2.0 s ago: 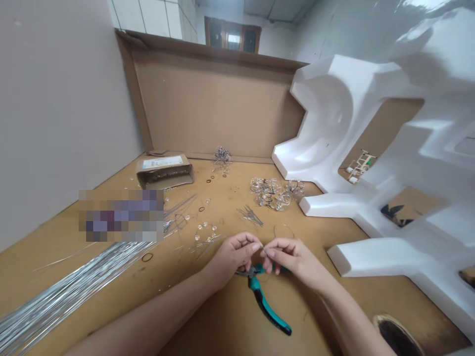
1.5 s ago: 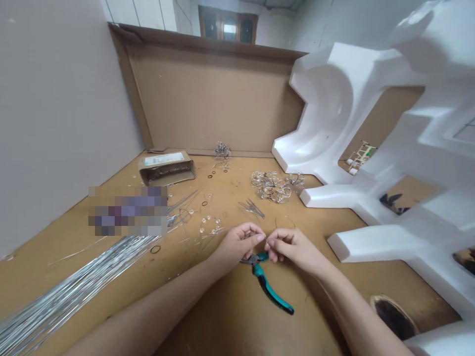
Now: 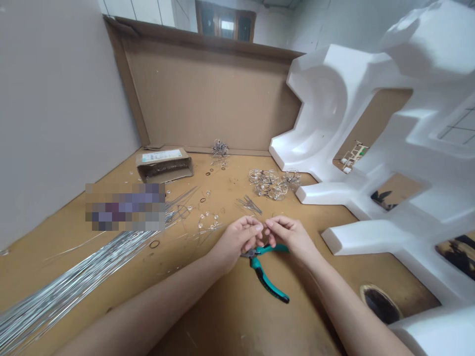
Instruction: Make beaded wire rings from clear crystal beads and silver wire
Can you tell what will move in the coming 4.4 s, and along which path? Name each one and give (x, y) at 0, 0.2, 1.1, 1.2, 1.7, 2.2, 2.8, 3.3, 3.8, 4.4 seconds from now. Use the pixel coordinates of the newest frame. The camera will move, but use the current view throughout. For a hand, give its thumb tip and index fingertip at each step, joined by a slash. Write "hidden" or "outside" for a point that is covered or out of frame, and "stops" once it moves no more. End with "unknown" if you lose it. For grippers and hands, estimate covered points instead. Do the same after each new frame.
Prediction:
teal-handled needle-nose pliers: (260, 263) (260, 263) (287, 250) (298, 244) (294, 248) (295, 249) (296, 250) (326, 275) (322, 273) (258, 253)
thin silver wire piece: (264, 226) (260, 227) (249, 216) (249, 218) (249, 216) (250, 216) (251, 217) (259, 253) (252, 248) (258, 223)
left hand: (263, 227)/(261, 229) (257, 221)/(261, 233) (240, 199)/(247, 216) (238, 196)/(245, 212) (237, 195)/(245, 212) (237, 196)/(245, 213) (238, 196)/(246, 213) (253, 224)/(255, 251) (252, 217)/(257, 237) (251, 218)/(257, 231)
right hand: (267, 222)/(266, 231) (262, 226)/(260, 235) (298, 273)/(291, 264) (312, 271)/(303, 259) (312, 274)/(297, 256) (313, 273)/(300, 260) (315, 272)/(300, 255) (370, 296)/(363, 284) (349, 296)/(334, 282) (254, 261)/(258, 242)

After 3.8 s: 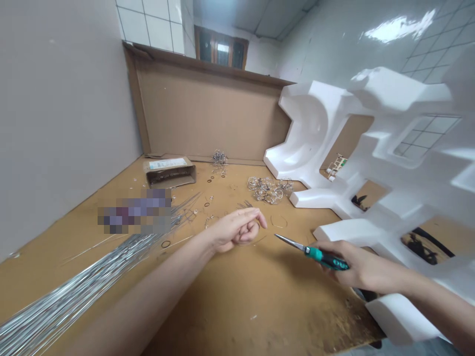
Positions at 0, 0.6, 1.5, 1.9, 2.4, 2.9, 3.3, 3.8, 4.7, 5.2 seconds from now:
teal-handled needle-nose pliers: (315, 254) (263, 246) (271, 235) stops
thin silver wire piece: (260, 235) (264, 216) (261, 224) (260, 225) (266, 228) (265, 233) (264, 230) (267, 234) stops
left hand: (259, 211)/(264, 227) (258, 212)/(264, 222) (252, 216)/(257, 221) (259, 218)/(256, 223) (266, 227)/(261, 230) (265, 232)/(261, 235) (267, 227)/(259, 234) (268, 232)/(265, 235) stops
right hand: (335, 271)/(324, 262) (258, 255)/(260, 239) (269, 222)/(266, 225) (269, 226)/(262, 230) (269, 231)/(264, 236) (273, 236)/(273, 247) (268, 233)/(264, 242) (270, 234)/(268, 245) stops

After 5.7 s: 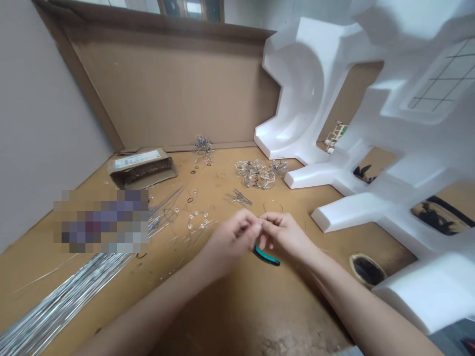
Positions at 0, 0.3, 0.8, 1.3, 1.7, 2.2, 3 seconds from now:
teal-handled needle-nose pliers: (258, 248) (258, 248) (258, 248) (258, 248) (250, 243) (272, 221) (271, 233)
thin silver wire piece: (260, 222) (278, 199) (265, 207) (256, 220) (236, 219) (240, 214) (237, 211)
left hand: (257, 228)/(259, 235) (225, 205)/(221, 211) (221, 204)/(217, 199) (258, 229)/(262, 237) (235, 219)/(234, 229) (235, 216)/(240, 222) (233, 219)/(236, 226)
right hand: (256, 220)/(256, 229) (285, 197)/(280, 199) (270, 207)/(268, 209) (260, 218)/(256, 218) (262, 263)/(254, 227) (281, 235)/(275, 221) (287, 242)/(277, 232)

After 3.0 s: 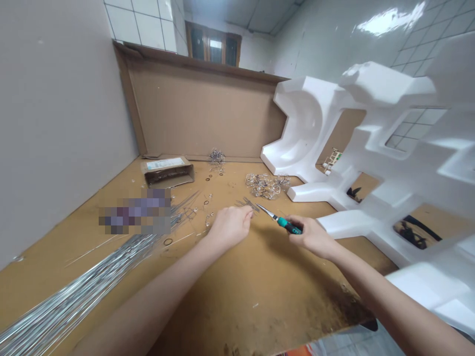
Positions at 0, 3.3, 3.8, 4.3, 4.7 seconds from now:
teal-handled needle-nose pliers: (284, 222) (271, 234) stops
thin silver wire piece: (253, 210) hidden hidden hidden (241, 238)
handful of clear crystal beads: hidden hidden hidden (224, 203) (257, 238)
right hand: (292, 238)/(283, 231) (174, 203)/(169, 198) (168, 193)/(177, 199) (221, 194)/(219, 200) (255, 235)/(247, 229)

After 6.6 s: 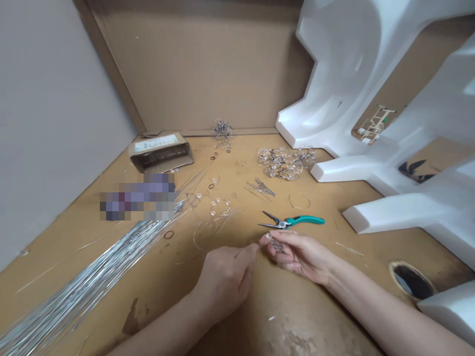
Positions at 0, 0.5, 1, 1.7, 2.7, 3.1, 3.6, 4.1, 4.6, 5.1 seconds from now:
handful of clear crystal beads: (277, 246) (277, 247) (271, 244) (269, 238) (278, 232) (283, 232) (284, 235) (286, 234) (283, 233) (281, 234)
left hand: (250, 260)/(259, 251) (251, 259)/(260, 254) (251, 258)/(259, 256) (253, 255)/(259, 256) (253, 256)/(257, 251) (253, 258)/(257, 250) (256, 258)/(258, 256) (259, 257)/(263, 260) (251, 254)/(263, 245) (252, 255)/(264, 255)
right hand: (272, 233)/(263, 242) (271, 231)/(263, 244) (267, 240)/(260, 241) (269, 236)/(264, 239) (278, 224)/(274, 229) (279, 222)/(273, 225) (278, 223)/(272, 229) (270, 240)/(267, 237) (282, 229)/(272, 220) (282, 223)/(274, 224)

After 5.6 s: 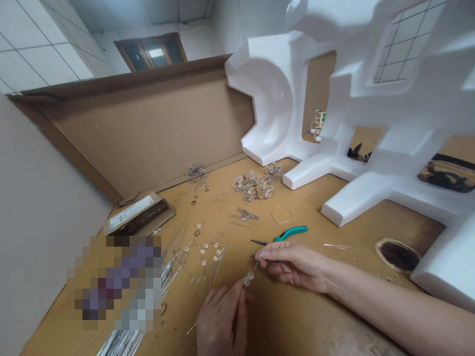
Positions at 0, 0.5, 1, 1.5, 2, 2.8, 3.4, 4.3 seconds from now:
thin silver wire piece: (253, 271) (254, 280) (253, 280) (253, 276) (250, 282) (264, 290) (253, 279) hidden
handful of clear crystal beads: (264, 262) hidden hidden hidden (277, 271) (268, 266) (268, 258) (269, 247)
left hand: (241, 296)/(251, 287) (245, 298)/(253, 284) (249, 297)/(257, 282) (255, 296)/(255, 280) (248, 294)/(252, 299) (259, 305)/(262, 323) (256, 299)/(257, 283) (253, 297)/(257, 291)
right hand: (264, 255)/(259, 259) (260, 270)/(259, 265) (261, 268)/(260, 267) (256, 277)/(259, 275) (269, 267)/(256, 259) (262, 255)/(268, 263) (258, 278)/(256, 269) (273, 248)/(259, 239)

